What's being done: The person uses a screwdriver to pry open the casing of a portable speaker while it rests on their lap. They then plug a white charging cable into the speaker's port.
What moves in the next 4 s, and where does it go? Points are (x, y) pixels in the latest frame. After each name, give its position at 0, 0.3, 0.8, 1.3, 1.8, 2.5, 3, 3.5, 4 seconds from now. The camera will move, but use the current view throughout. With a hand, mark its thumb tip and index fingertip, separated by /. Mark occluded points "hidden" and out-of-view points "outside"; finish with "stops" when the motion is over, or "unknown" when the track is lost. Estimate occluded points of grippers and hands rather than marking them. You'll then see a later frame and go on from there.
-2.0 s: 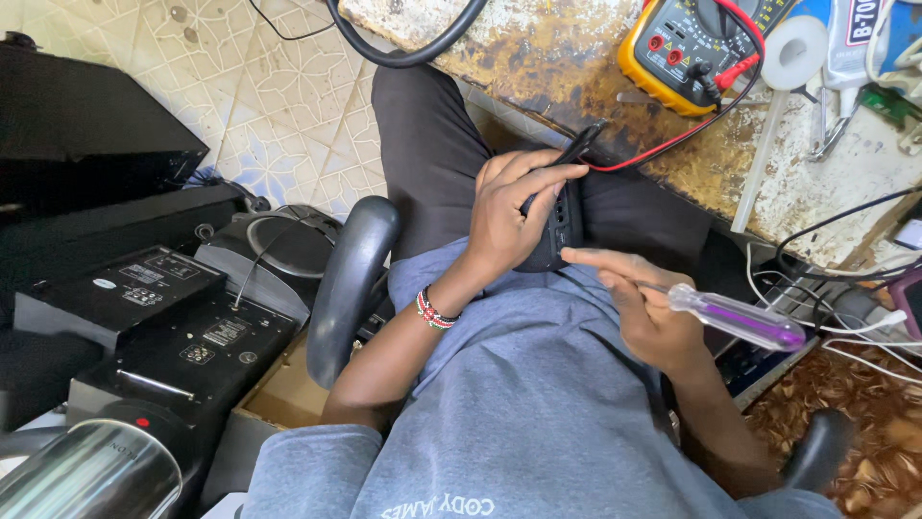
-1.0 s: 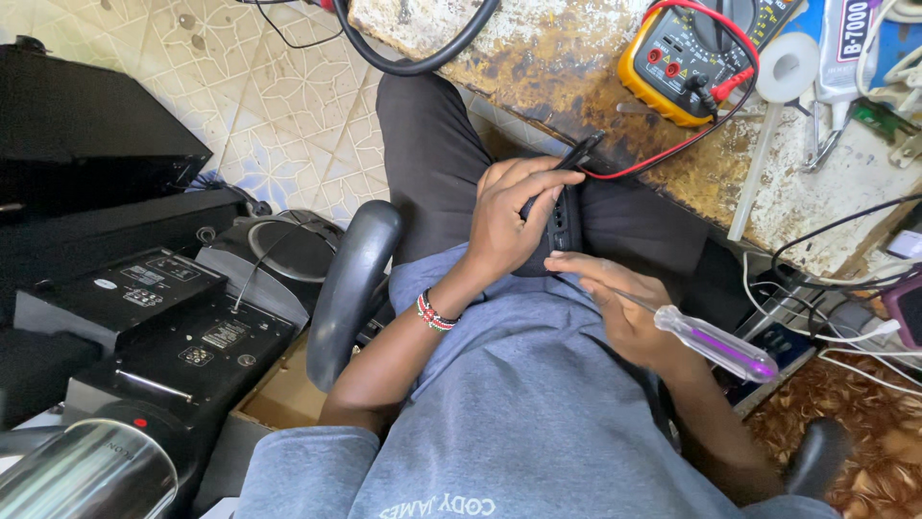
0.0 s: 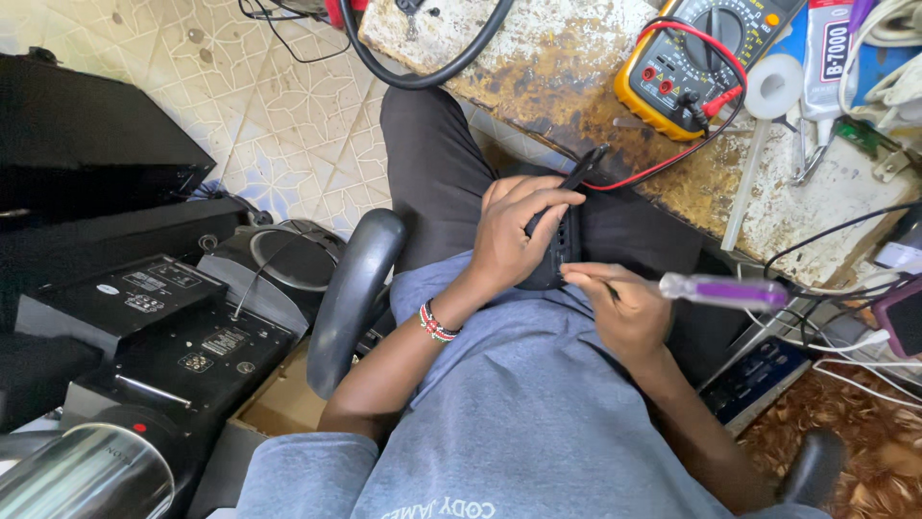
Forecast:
purple-handled screwdriver: (671, 287) (613, 137) (582, 32) (575, 22) stops
black button panel strip with green circuit board: (411, 4) (411, 4) (411, 4) (411, 4) (411, 4) (411, 4) (411, 4) (411, 4) outside
left hand: (565, 215)/(582, 202) (557, 207)/(571, 195) (548, 207)/(545, 213) (554, 207)/(561, 197) (547, 203)/(555, 196) (547, 204)/(561, 198) (545, 203)/(560, 196) (564, 227)/(571, 215) (579, 224)/(592, 216)
right hand: (573, 277)/(571, 273) (580, 239)/(559, 233) (524, 176)/(548, 101) (432, 37)/(442, 18) (438, 21)/(445, 19) (555, 63)/(533, 32) outside outside outside

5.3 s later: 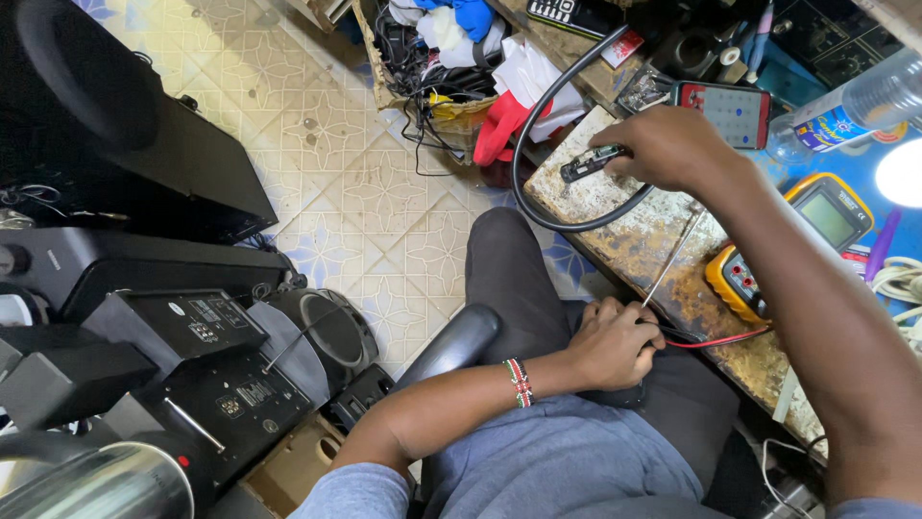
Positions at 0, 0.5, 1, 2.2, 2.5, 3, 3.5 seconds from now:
black button panel strip with green circuit board: (592, 161) (591, 164) (590, 166) (519, 145) (454, 98) hidden hidden
left hand: (654, 362)/(654, 346) (654, 362)/(651, 352) (652, 361)/(651, 349) (654, 356)/(660, 352) (656, 361)/(666, 351) (653, 357)/(666, 322) (654, 362)/(644, 342)
right hand: (608, 172)/(595, 160) (604, 164)/(594, 159) (607, 169)/(603, 170) (539, 166)/(557, 163) (474, 119)/(490, 111) (412, 70)/(440, 60) (462, 176)/(434, 176)

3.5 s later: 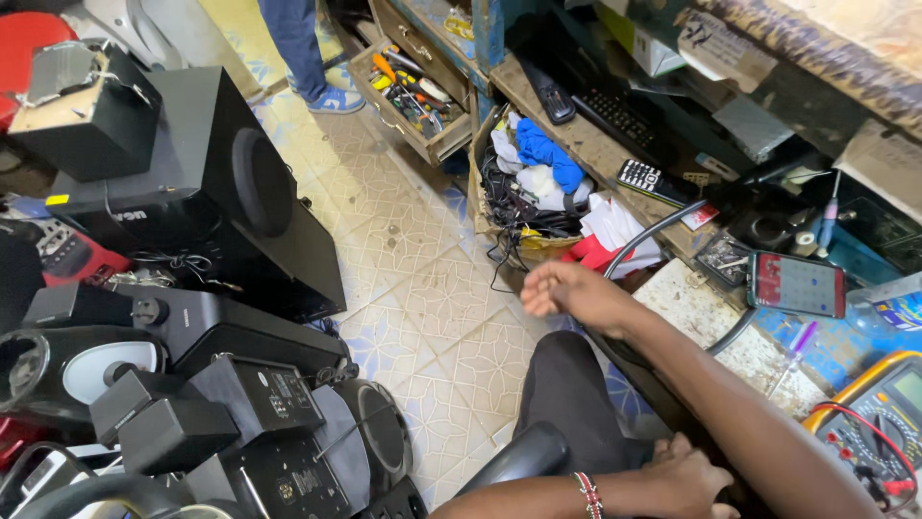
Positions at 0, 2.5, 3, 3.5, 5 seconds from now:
black portable speaker: hidden (691, 482) (673, 496) outside outside
left hand: outside/(724, 500) (693, 496)/(708, 492) (675, 507)/(682, 487) (769, 517)/(768, 516) (766, 497)/outside

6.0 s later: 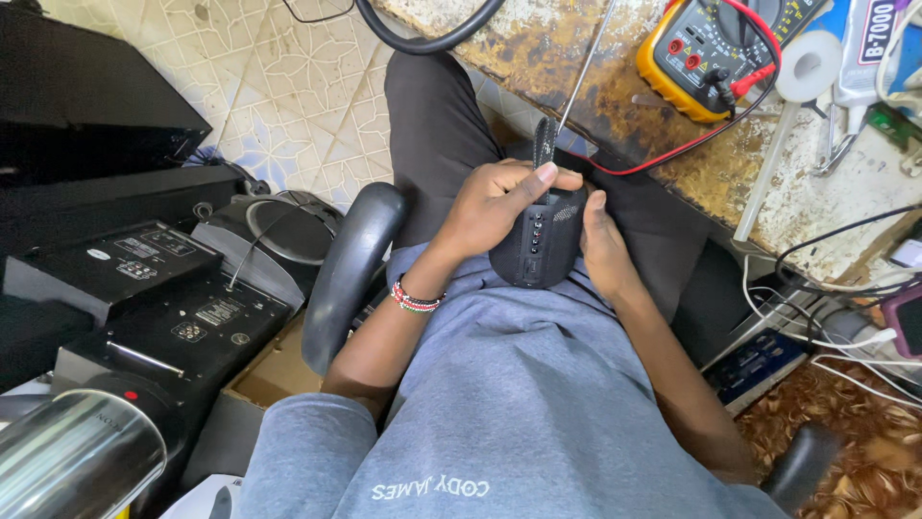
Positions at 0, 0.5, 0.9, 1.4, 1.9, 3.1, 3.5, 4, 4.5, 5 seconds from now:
black portable speaker: (540, 235) (545, 230) (563, 250) (563, 264) (570, 274) (567, 276) (564, 253) (646, 247) (550, 264) (494, 286)
left hand: (562, 173)/(579, 196) (534, 159)/(572, 167) (551, 187)/(585, 168) (565, 191)/(598, 185) (548, 216)/(605, 230) (550, 216)/(610, 200) (545, 195)/(589, 180) (553, 219)/(594, 195) (479, 231)/(539, 191) (484, 265)/(505, 213)
right hand: (585, 207)/(552, 181) (586, 248)/(547, 204) (621, 285)/(573, 224) (630, 293)/(584, 236) (623, 325)/(592, 231) (621, 323)/(584, 242) (595, 304)/(601, 212) (658, 313)/(697, 211) (600, 283)/(551, 269) (555, 152)/(590, 119)

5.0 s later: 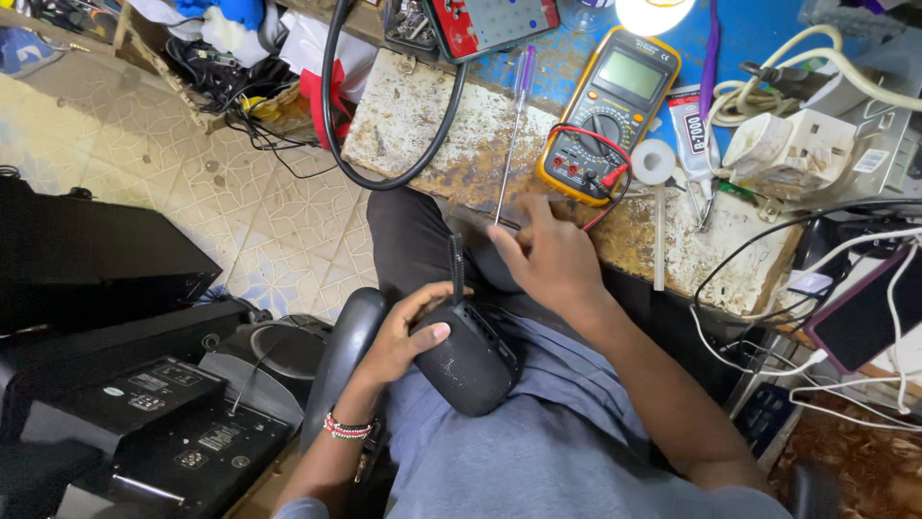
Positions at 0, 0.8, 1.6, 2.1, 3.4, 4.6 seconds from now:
black portable speaker: (465, 356) (467, 366) (466, 364) (467, 356) (485, 363) (501, 333)
purple-handled screwdriver: (513, 134) (513, 134) (491, 142) (514, 155) (564, 361) (579, 384)
left hand: (453, 338)/(467, 296) (466, 343)/(479, 302) (461, 346)/(478, 303) (460, 337)/(479, 299) (476, 296)/(510, 275) (517, 404)/(498, 283)
right hand: (497, 244)/(520, 217) (455, 208)/(493, 189) (492, 194)/(490, 200) (523, 210)/(505, 225) (520, 334)/(504, 309) (545, 395)/(537, 359)

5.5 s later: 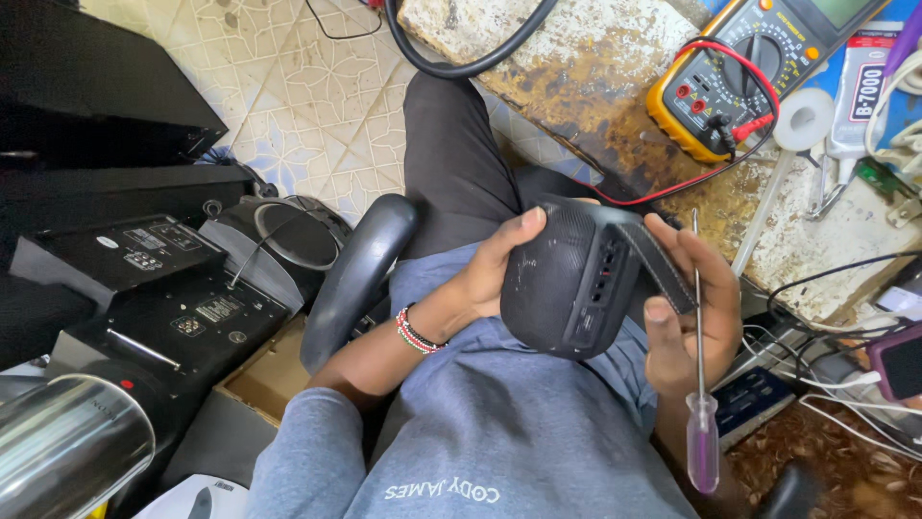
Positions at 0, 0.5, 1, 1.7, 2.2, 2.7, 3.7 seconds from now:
black portable speaker: (571, 280) (573, 276) (566, 279) (566, 281) (566, 282) (564, 280) (530, 261)
purple-handled screwdriver: (700, 353) (793, 384) (787, 395) (791, 389) (788, 390) (782, 384) (639, 54)
left hand: (546, 222)/(584, 228) (560, 217)/(599, 229) (560, 230)/(595, 226) (558, 236)/(607, 219) (558, 236)/(603, 219) (557, 233)/(602, 219) (502, 207)/(543, 232)
right hand: (652, 311)/(686, 246) (685, 328)/(655, 281) (664, 315)/(643, 281) (663, 307)/(645, 282) (655, 306)/(640, 283) (646, 296)/(635, 279) (600, 138)/(606, 124)

